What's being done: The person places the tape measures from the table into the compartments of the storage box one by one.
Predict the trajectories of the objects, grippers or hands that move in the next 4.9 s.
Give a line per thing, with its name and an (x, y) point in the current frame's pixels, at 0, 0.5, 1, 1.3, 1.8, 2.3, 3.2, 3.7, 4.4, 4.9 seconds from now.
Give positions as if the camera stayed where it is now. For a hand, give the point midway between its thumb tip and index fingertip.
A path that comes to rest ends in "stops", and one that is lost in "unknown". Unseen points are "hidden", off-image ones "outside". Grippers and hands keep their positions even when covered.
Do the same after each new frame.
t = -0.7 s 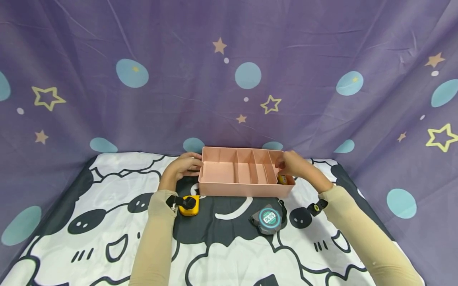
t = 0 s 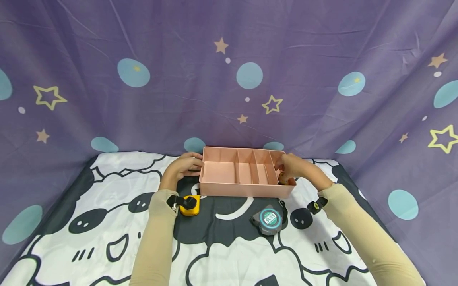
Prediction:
right hand: (275, 175) (276, 177) (274, 176) (274, 176) (274, 175) (278, 177) (279, 168) (279, 165) stops

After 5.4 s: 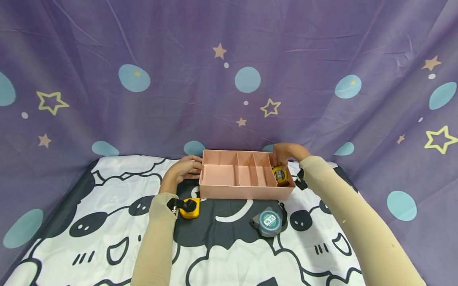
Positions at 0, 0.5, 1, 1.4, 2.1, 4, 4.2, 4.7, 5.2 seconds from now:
right hand: (275, 169) (274, 170) (274, 172) (274, 173) (273, 171) (274, 168) (273, 168) (271, 161) (267, 159)

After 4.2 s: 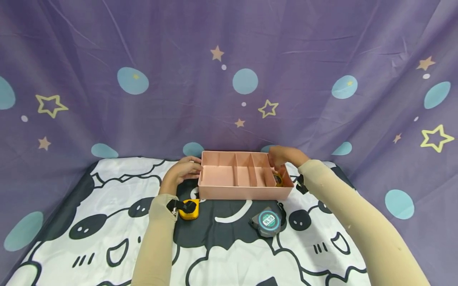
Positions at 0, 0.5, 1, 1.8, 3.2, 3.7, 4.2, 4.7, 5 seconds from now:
right hand: (271, 168) (270, 161) (265, 159) (246, 161) (203, 197) (194, 204) (189, 211) (184, 215) (182, 215)

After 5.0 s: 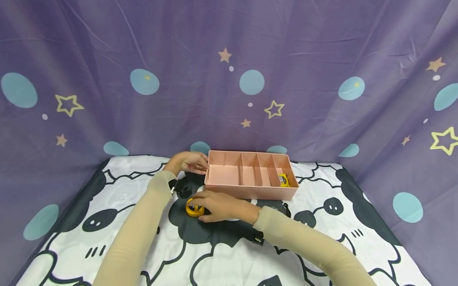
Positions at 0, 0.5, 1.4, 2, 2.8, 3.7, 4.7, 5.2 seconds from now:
yellow tape measure: (195, 207) (196, 207) (207, 217) (211, 218) (213, 218) (223, 208) (245, 185) (255, 165)
right hand: (189, 212) (186, 211) (198, 220) (204, 223) (206, 222) (215, 213) (238, 191) (247, 170)

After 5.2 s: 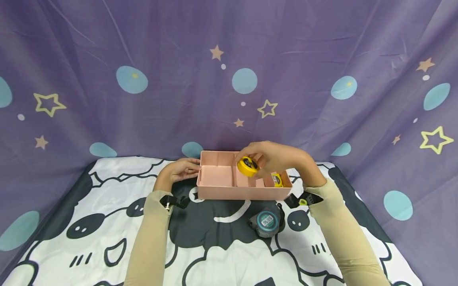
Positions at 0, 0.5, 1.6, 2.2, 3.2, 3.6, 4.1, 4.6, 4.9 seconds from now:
yellow tape measure: (248, 166) (252, 159) (262, 161) (261, 164) (261, 166) (260, 169) stops
right hand: (240, 171) (245, 162) (255, 166) (254, 168) (253, 170) stops

